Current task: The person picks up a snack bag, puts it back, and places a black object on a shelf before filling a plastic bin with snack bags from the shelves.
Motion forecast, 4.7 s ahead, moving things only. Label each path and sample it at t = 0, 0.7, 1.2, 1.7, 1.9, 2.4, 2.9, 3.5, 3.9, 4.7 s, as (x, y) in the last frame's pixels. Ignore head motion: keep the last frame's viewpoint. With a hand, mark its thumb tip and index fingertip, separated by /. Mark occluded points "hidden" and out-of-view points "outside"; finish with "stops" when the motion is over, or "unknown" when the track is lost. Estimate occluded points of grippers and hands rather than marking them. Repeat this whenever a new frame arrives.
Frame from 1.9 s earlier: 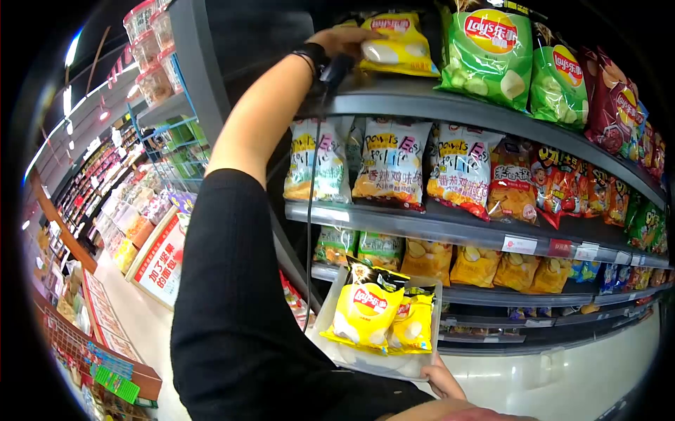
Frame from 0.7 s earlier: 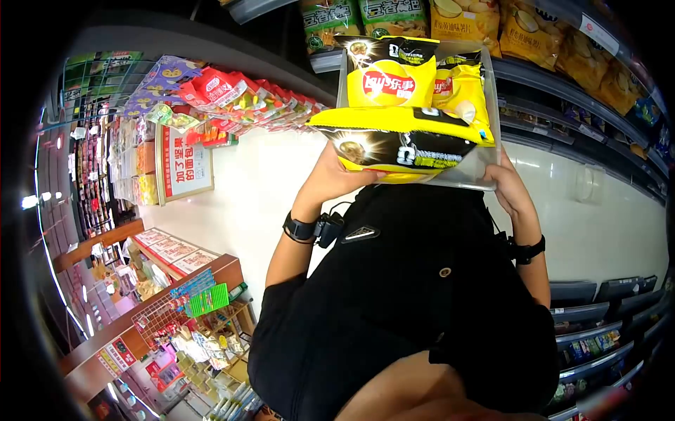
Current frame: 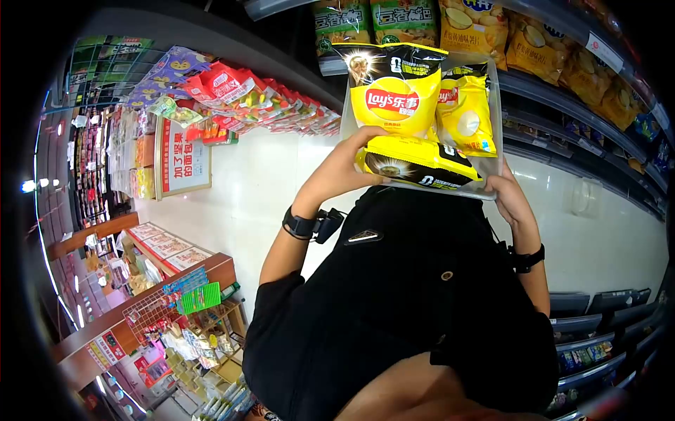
yellow Lay's chip bag: (418, 163) (398, 158) (397, 158) (394, 158) (391, 157) (393, 158) (395, 159) (395, 158) (393, 158) (368, 153)
left hand: (386, 180)/(386, 134) (362, 165)/(374, 154) (272, 83)/(317, 54) unknown
right hand: (488, 186)/(483, 146) (486, 186)/(486, 145) (486, 191)/(484, 143) (484, 191)/(481, 142) (482, 190)/(478, 141) (484, 181)/(479, 132) (491, 191)/(489, 135) (486, 187)/(482, 145) (485, 183)/(485, 144) (493, 173)/(491, 158)

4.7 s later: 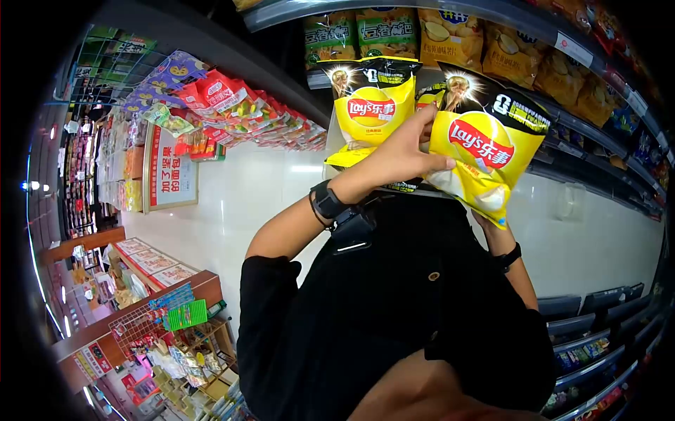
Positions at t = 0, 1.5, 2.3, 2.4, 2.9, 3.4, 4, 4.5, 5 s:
translucent plastic bin with yellow chip bags: (405, 132) (400, 133) (401, 134) (399, 133) (402, 135) (399, 136) (401, 137) (402, 138) (394, 166)
yellow Lay's chip bag: (353, 160) (343, 158) (335, 161) (336, 161) (349, 160) (347, 164) (343, 165) (370, 174) (376, 220)
yellow Lay's chip bag: (485, 145) (458, 153) (447, 166) (455, 167) (461, 166) (450, 172) (453, 173) (451, 176) (440, 195)
left hand: (456, 167)/(452, 129) (454, 162)/(461, 110) (408, 162)/(426, 141) (423, 163)/(461, 140) (434, 179)/(469, 146) (421, 187)/(453, 154) (431, 188)/(451, 154) (323, 146)/(333, 140) (339, 205)/(348, 200)
right hand: (474, 173)/(472, 161) (464, 160)/(456, 152) (464, 164)/(457, 156) (462, 166)/(457, 156) (462, 182)/(458, 162) (461, 192)/(462, 151) (467, 166)/(460, 153) (471, 171)/(461, 165) (459, 187)/(452, 170)

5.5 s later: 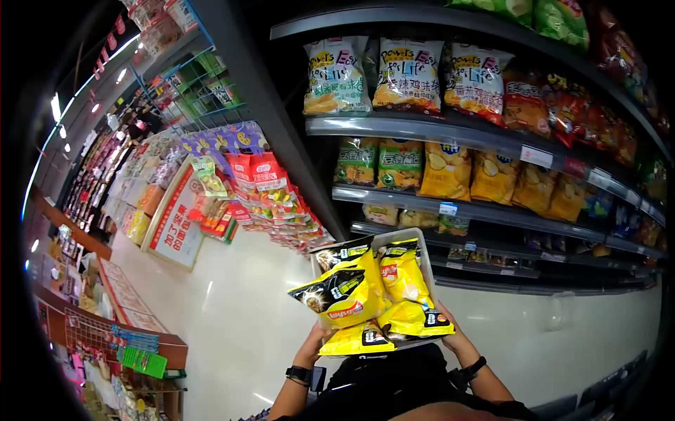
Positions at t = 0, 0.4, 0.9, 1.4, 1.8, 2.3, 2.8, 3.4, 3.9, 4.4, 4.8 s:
translucent plastic bin with yellow chip bags: (378, 293) (384, 327) (433, 337) (517, 351) (550, 365) (586, 372) (599, 365) (584, 343) stops
yellow Lay's chip bag: (356, 340) (353, 372) (396, 382) (492, 387) (536, 383) (581, 377) (598, 364) (582, 339) (578, 340) (595, 337) (595, 337)
yellow Lay's chip bag: (416, 321) (409, 373) (455, 391) (536, 398) (559, 405) (591, 396) (604, 381) (586, 354) (580, 355) (595, 351) (595, 351)
translucent plastic bin: (559, 312) (559, 312) (559, 312) (559, 312) (559, 312) (559, 312) (559, 312) (559, 312) (555, 312) (571, 322) (582, 328)
left hand: (330, 332)/(334, 315) (327, 360)/(336, 339) (374, 371)/(381, 343) (490, 373)/(495, 353) (545, 363)/(548, 353) (591, 359)/(593, 350) (609, 349)/(606, 347) (565, 325)/(559, 324) (552, 327)/(548, 321) (569, 335)/(565, 329) (575, 342)/(570, 336)
right hand: (428, 316)/(427, 296) (425, 372)/(431, 348) (477, 392)/(479, 373) (538, 401)/(542, 387) (552, 410)/(555, 401) (579, 409)/(576, 402) (593, 390)/(593, 384) (584, 358)/(582, 354) (576, 358)/(575, 355) (588, 354)/(584, 353) (597, 347)/(590, 348)

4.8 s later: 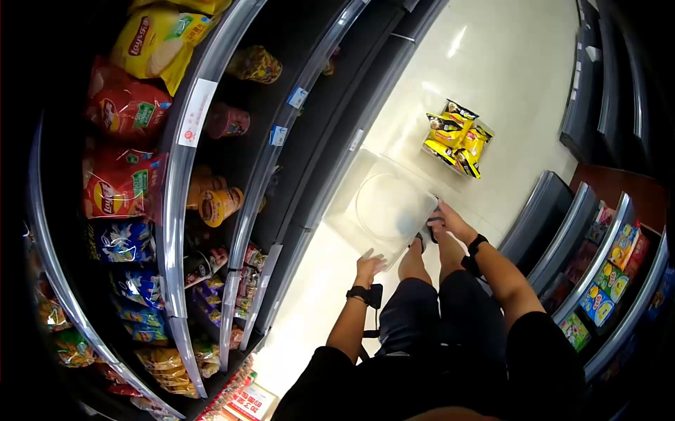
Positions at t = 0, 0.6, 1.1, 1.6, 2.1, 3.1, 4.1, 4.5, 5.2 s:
translucent plastic bin: (382, 207) (350, 242) (291, 333) (269, 387) (250, 405) (229, 413) (217, 399) stops
left hand: (379, 260)/(372, 250) (347, 326)/(348, 321) (312, 403)/(308, 386) outside outside outside outside stops
right hand: (438, 204)/(432, 207) (415, 237)/(411, 232) (321, 354)/(320, 347) (270, 405)/(272, 396) (241, 398)/(243, 394) outside/(217, 419) outside outside outside

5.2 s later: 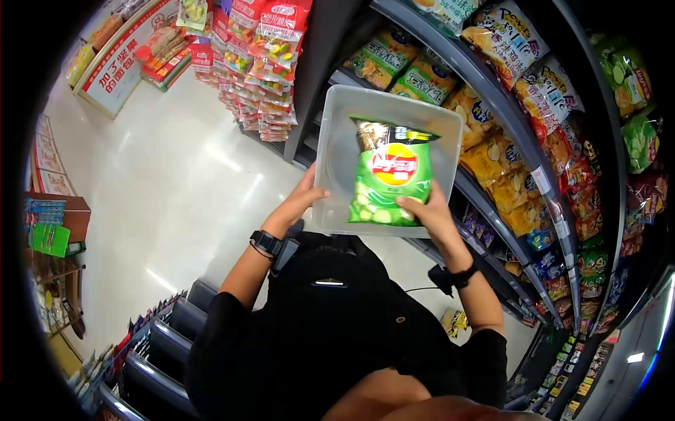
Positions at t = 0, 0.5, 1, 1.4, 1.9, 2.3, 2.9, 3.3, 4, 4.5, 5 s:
translucent plastic bin: (385, 162) (392, 186) (390, 189) (383, 192) (373, 185) (367, 183) (367, 181) (363, 180) (357, 177) (360, 185) (360, 183)
green Lay's chip bag with black top: (392, 173) (374, 164) (368, 166) (365, 177) (350, 175) (344, 174) (343, 174) (340, 172) (337, 166) (341, 170) (337, 174)
lime-green Lay's cucumber chip bag: (626, 76) (626, 76) (626, 76) (626, 76) (626, 76) (630, 80) (626, 77) (619, 66) (625, 110) (405, 158) (394, 160)
left hand: (326, 194)/(325, 161) (331, 212)/(336, 176) (329, 219)/(330, 183) (326, 217)/(331, 189) (312, 212)/(320, 192) (305, 212)/(313, 192) (307, 214)/(312, 193) (304, 214)/(311, 193) (304, 211)/(307, 185) (310, 205)/(313, 187) (307, 217)/(312, 191)
right hand: (401, 196)/(413, 174) (379, 178)/(386, 162) (370, 183)/(374, 164) (370, 179)/(380, 158) (515, 133)/(502, 108) (636, 100)/(641, 100) (621, 86)/(631, 95) (623, 80)/(621, 84) (623, 148)/(633, 134) (413, 188)/(433, 171) (404, 182)/(424, 163)

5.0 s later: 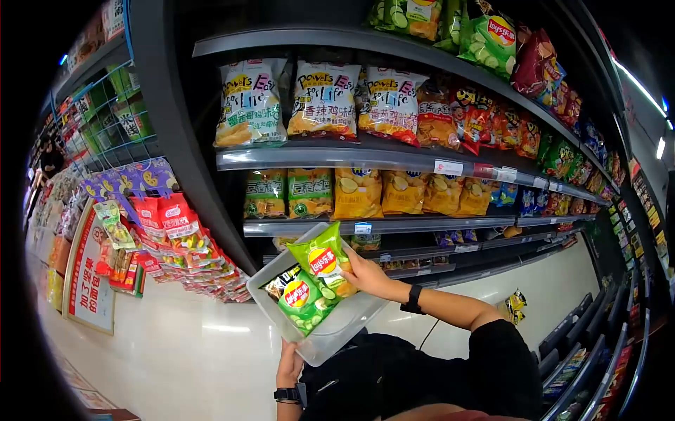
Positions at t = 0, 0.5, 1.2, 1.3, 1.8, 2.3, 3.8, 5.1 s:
translucent plastic bin: (319, 295) (315, 299) (314, 301) (318, 302) (323, 300) (327, 297) (339, 291) (321, 298)
green Lay's chip bag with black top: (299, 300) (294, 301) (290, 302) (291, 302) (300, 303) (295, 299) (315, 295) (301, 296)
lime-green Lay's cucumber chip bag: (326, 262) (321, 265) (323, 276) (327, 276) (336, 277) (337, 268) (353, 273) (329, 280)
green Lay's chip bag with black top: (489, 40) (489, 40) (489, 40) (489, 40) (489, 40) (489, 40) (488, 39) (362, 255)
left hand: (298, 346)/(291, 325) (300, 347)/(287, 328) (296, 354)/(282, 328) (294, 354)/(279, 326) (300, 349)/(288, 324) (301, 343)/(289, 318) (307, 339)/(308, 325) (300, 338)/(292, 318)
right hand: (343, 273)/(346, 247) (337, 287)/(330, 259) (310, 279)/(300, 251) (315, 276)/(304, 253) (321, 275)/(308, 256) (313, 301)/(292, 289) (488, 21)/(512, 12) (363, 270)/(365, 227)

